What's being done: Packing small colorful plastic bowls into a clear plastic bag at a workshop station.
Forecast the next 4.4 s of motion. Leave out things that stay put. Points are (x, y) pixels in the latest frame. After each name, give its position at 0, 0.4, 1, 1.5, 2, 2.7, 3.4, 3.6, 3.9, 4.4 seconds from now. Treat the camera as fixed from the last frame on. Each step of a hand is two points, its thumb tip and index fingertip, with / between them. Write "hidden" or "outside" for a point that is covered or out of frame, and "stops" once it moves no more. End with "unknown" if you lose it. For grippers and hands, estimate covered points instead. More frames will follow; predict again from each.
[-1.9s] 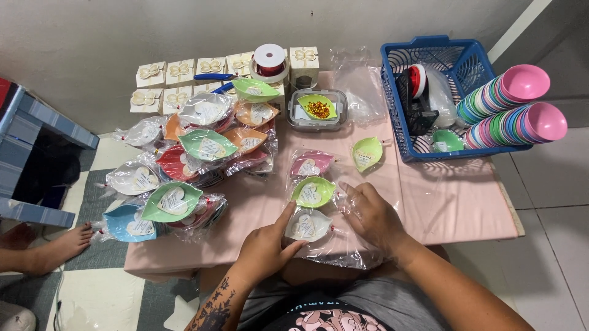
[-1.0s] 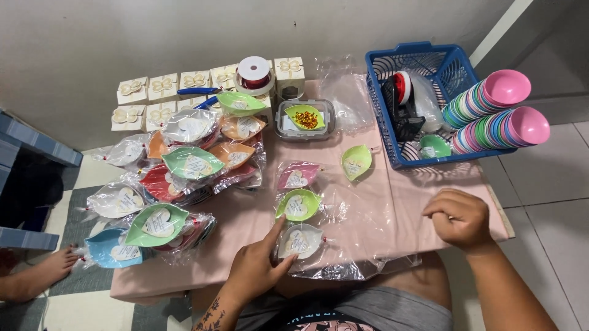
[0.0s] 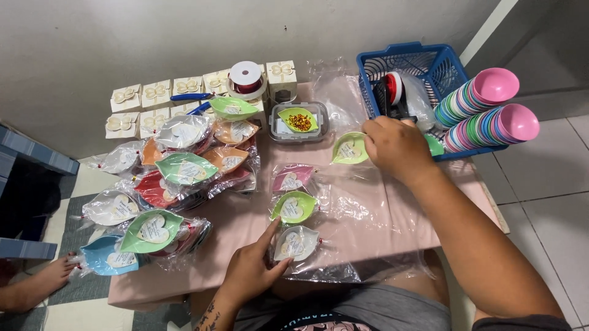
pale lime leaf-shaped bowl: (351, 149) (443, 183) (348, 232) (312, 239) (297, 246) stops
large clear plastic bag: (350, 222) (350, 222) (350, 222) (337, 225) stops
left hand: (288, 263)/(277, 217) (287, 263)/(276, 217) (288, 265)/(277, 217) (289, 268)/(277, 218) (289, 271)/(276, 218) (283, 254)/(274, 218) (321, 219)/(307, 184) (321, 218)/(304, 186) (328, 212)/(304, 176) (328, 211)/(303, 175)
right hand: (369, 137)/(368, 132) (479, 184)/(474, 171) (366, 226)/(359, 218) (333, 237)/(327, 212) (323, 253)/(311, 236) (314, 253)/(306, 231) (331, 222)/(328, 235) (332, 218)/(328, 209) (336, 201)/(330, 179) (325, 189)/(323, 165)

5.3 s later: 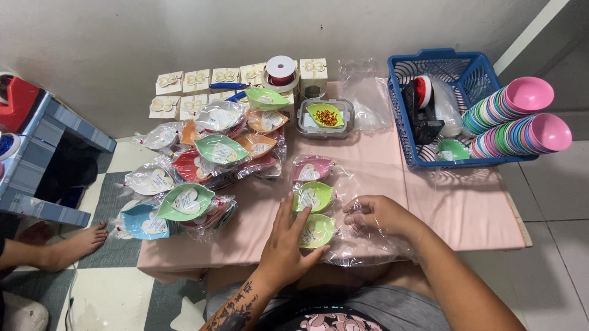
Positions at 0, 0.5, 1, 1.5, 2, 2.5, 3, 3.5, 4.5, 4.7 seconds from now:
mint green leaf-shaped bowl: (186, 201) (186, 201) (186, 201) (186, 201) (186, 201) (193, 194) (248, 180) (215, 185) (201, 219) (179, 213)
left hand: (326, 248)/(310, 205) (329, 250)/(318, 207) (333, 243)/(325, 207) (253, 270)/(252, 252) (222, 263)/(219, 248) (217, 264)/(216, 251) (222, 227)/(195, 198) (205, 264)/(184, 242) (184, 231)/(172, 206) (180, 224)/(150, 210)
right hand: (351, 222)/(345, 212) (335, 228)/(331, 221) (386, 208)/(375, 201) (367, 205)/(368, 191) (214, 211)/(204, 194) (221, 201)/(214, 194) (278, 188)/(278, 185) (247, 186)/(240, 178) (187, 192)/(173, 166) (184, 231)/(157, 198)

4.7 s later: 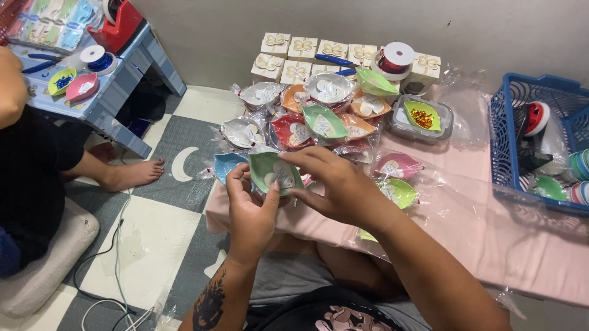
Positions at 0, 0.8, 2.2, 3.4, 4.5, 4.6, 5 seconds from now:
mint green leaf-shaped bowl: (274, 174) (281, 173) (323, 229) (477, 170) (442, 164) stops
stack of wrapped leaf-shaped bowls: hidden (280, 191) (322, 212) (487, 174) (502, 159) stops
left hand: (277, 184)/(251, 163) (280, 218)/(263, 190) (317, 241)/(294, 205) (488, 161)/(489, 151) (425, 152)/(450, 134) (422, 153)/(447, 135) (427, 153)/(430, 155)
right hand: (293, 192)/(281, 154) (295, 177)/(293, 162) (331, 234)/(323, 193) (499, 165)/(465, 168) (468, 194)/(463, 185) (469, 194)/(470, 186) (463, 183)/(484, 176)

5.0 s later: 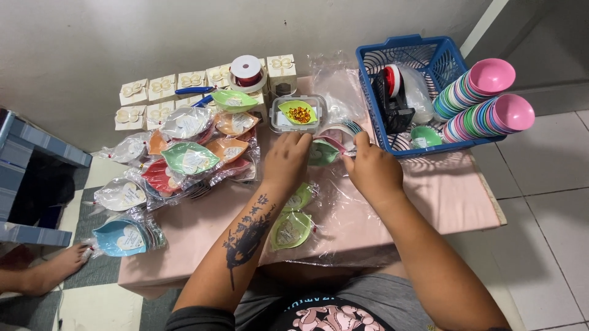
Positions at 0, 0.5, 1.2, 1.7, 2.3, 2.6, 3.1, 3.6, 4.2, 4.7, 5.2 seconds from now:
large clear plastic bag: (341, 219) (341, 219) (341, 219) (339, 226) (336, 232) (334, 233) (334, 233) (331, 232) (330, 230) stops
mint green leaf-shaped bowl: (323, 153) (329, 155) (432, 209) (361, 211) (363, 217) (343, 208) (343, 206) (338, 201) (325, 195) (319, 189) (314, 188)
pink leaf-shaped bowl: (331, 143) (331, 143) (331, 143) (331, 143) (331, 143) (332, 164) (320, 139) (303, 154) stops
left hand: (304, 146)/(306, 147) (311, 150)/(313, 145) (308, 234)/(302, 204) (304, 239)/(297, 211) (309, 224)/(305, 205) (312, 170)/(310, 153) (296, 143)/(295, 142) (301, 212)/(297, 187) (295, 217)/(282, 186) (284, 215)/(266, 185) (308, 206)/(297, 180)
right hand: (348, 159)/(360, 147) (345, 166)/(348, 149) (463, 213)/(464, 204) (382, 214)/(372, 205) (386, 221)/(376, 201) (366, 210)/(358, 195) (366, 207)/(359, 193) (360, 204)/(353, 190) (350, 197)/(348, 187) (344, 193)/(342, 179) (332, 199)/(332, 178)

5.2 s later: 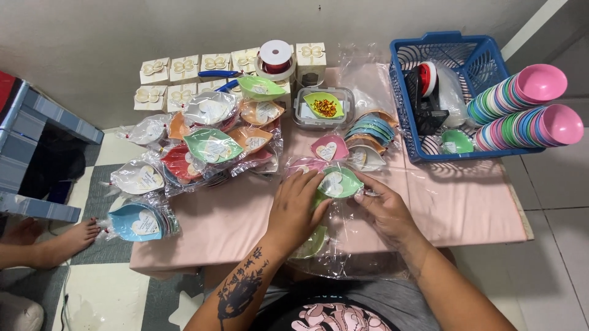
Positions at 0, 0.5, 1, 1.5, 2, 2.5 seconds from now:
mint green leaf-shaped bowl: (339, 182) (339, 189) (333, 184) (322, 182) (324, 174) (320, 173)
left hand: (332, 201)/(323, 173) (341, 180)/(337, 157) (338, 184)/(343, 163) (311, 216)/(308, 187) (310, 211)/(303, 179) (317, 212)/(322, 184)
right hand: (357, 195)/(357, 173) (349, 202)/(349, 182) (343, 190)/(345, 170) (344, 181)/(346, 178) (346, 178)/(352, 173) (332, 182)/(335, 173)

